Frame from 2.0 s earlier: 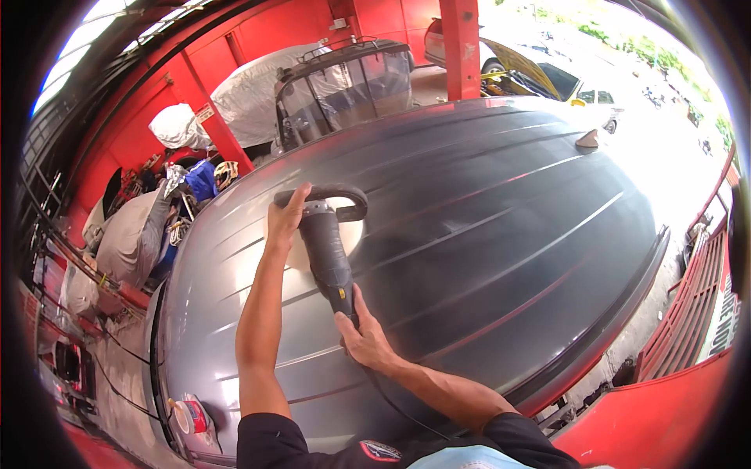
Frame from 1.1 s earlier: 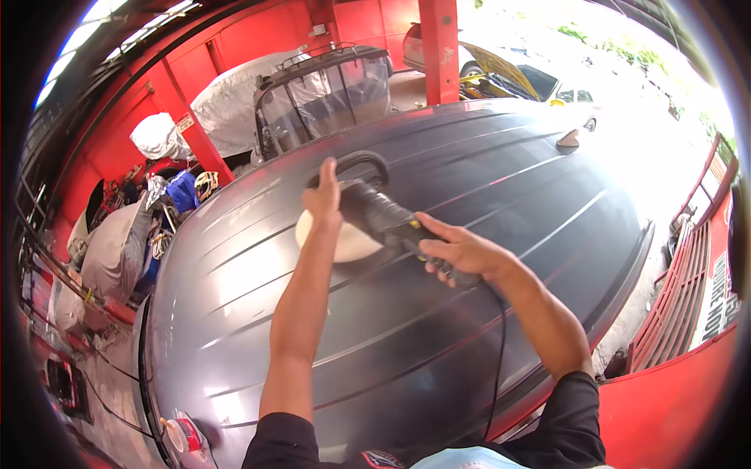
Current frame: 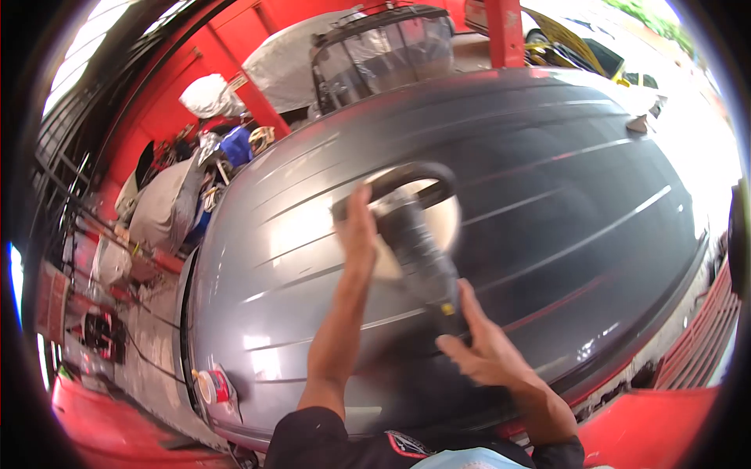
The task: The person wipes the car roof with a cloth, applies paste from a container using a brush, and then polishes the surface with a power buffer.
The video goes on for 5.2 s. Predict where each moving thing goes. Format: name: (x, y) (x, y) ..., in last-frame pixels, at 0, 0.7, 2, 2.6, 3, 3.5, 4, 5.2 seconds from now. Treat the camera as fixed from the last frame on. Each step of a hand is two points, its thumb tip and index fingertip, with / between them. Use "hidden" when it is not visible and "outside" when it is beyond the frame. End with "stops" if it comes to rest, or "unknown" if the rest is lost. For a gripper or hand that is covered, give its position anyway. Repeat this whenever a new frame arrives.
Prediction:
black power buffer with white pad: (412, 245) (307, 284) (545, 199) (352, 238) (346, 238) (481, 201) (538, 202) (344, 279)
left hand: (362, 189)/(359, 186) (249, 244)/(252, 239) (521, 124)/(524, 145) (301, 185)/(316, 202) (296, 187)/(311, 193) (449, 127)/(458, 143) (520, 123)/(521, 140) (285, 218)/(289, 220)
right hand: (445, 334)/(464, 278) (351, 354)/(356, 305) (579, 265)/(588, 223) (397, 297)/(407, 245) (388, 301)/(399, 249) (515, 269)/(529, 223) (550, 264)/(570, 229) (380, 364)/(390, 317)

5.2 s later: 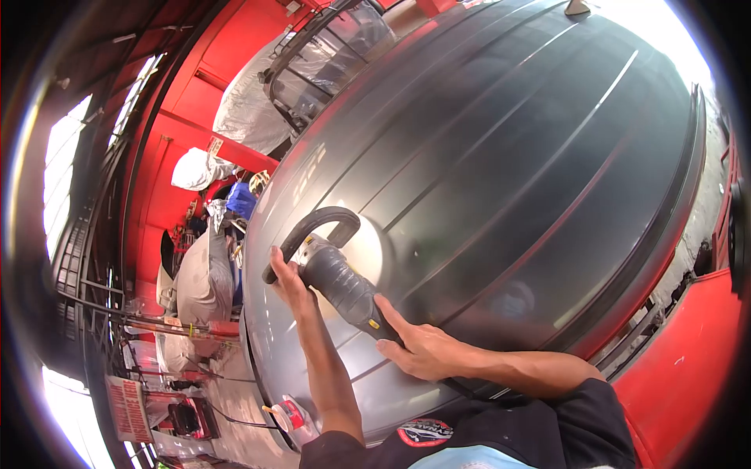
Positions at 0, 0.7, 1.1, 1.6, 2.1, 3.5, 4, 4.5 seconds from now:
black power buffer with white pad: (336, 279) (375, 226) (463, 138) (534, 91) (469, 124) (287, 299) (347, 179) (424, 92)
left hand: (273, 248)/(279, 248) (308, 190)/(314, 183) (403, 81)/(412, 86) (480, 30)/(488, 43) (406, 69)/(426, 80) (246, 292)/(259, 290) (293, 148)/(304, 148) (372, 53)/(382, 63)
right hand: (383, 345)/(385, 298) (423, 307)/(425, 250) (509, 207)/(517, 162) (582, 138)/(583, 101) (529, 180)/(529, 124) (324, 322)/(316, 279) (383, 210)/(389, 170) (460, 111)/(463, 86)

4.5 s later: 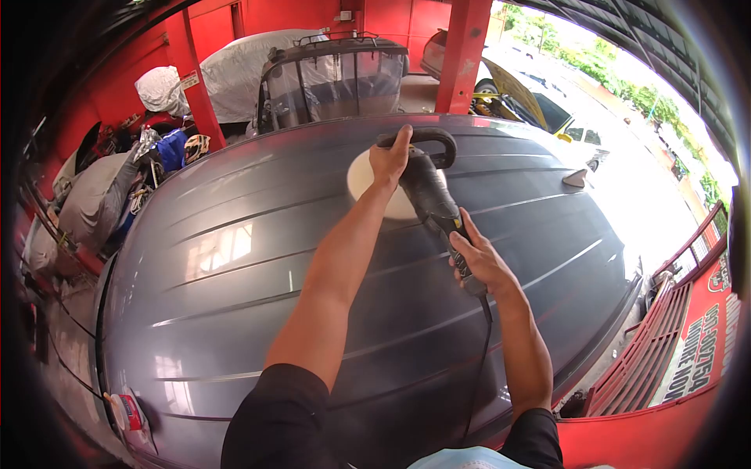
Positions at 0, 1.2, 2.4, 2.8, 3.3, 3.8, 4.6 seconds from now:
black power buffer with white pad: (426, 191) (378, 208) (366, 192) (456, 183) (497, 189) (423, 189) (227, 249)
left hand: (409, 124)/(406, 137) (331, 169)/(340, 177) (323, 144)/(327, 166) (424, 130)/(427, 146) (472, 134)/(469, 149) (374, 143)/(371, 141) (187, 196)/(193, 201)
right hand: (450, 232)/(461, 208) (442, 273)/(432, 210) (406, 263)/(409, 206) (479, 251)/(488, 202) (511, 253)/(523, 209) (458, 265)/(465, 211) (259, 331)/(264, 270)

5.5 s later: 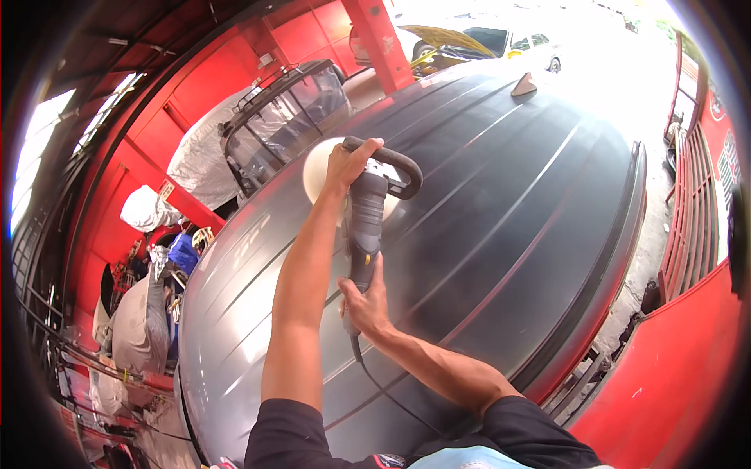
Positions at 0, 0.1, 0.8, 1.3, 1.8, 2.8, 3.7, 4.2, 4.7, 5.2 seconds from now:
black power buffer with white pad: (367, 209) (381, 194) (399, 171) (347, 217) (438, 151) (244, 320) (455, 166) (401, 267) (311, 387) (452, 283)
left hand: (377, 139)/(373, 151) (393, 128)/(389, 139) (391, 102)/(372, 118) (322, 141)/(312, 156) (413, 86)/(399, 100) (194, 282)/(197, 279) (418, 105)/(419, 117) (337, 236)/(330, 221) (245, 375)/(243, 360) (378, 227)/(388, 226)
right hand: (340, 276)/(378, 246) (356, 262)/(390, 233) (416, 196)/(422, 189) (380, 242)/(385, 221) (457, 178)/(461, 163) (280, 356)/(280, 336) (475, 209)/(483, 193) (466, 337)/(470, 297) (393, 436)/(385, 390) (541, 339)/(531, 279)

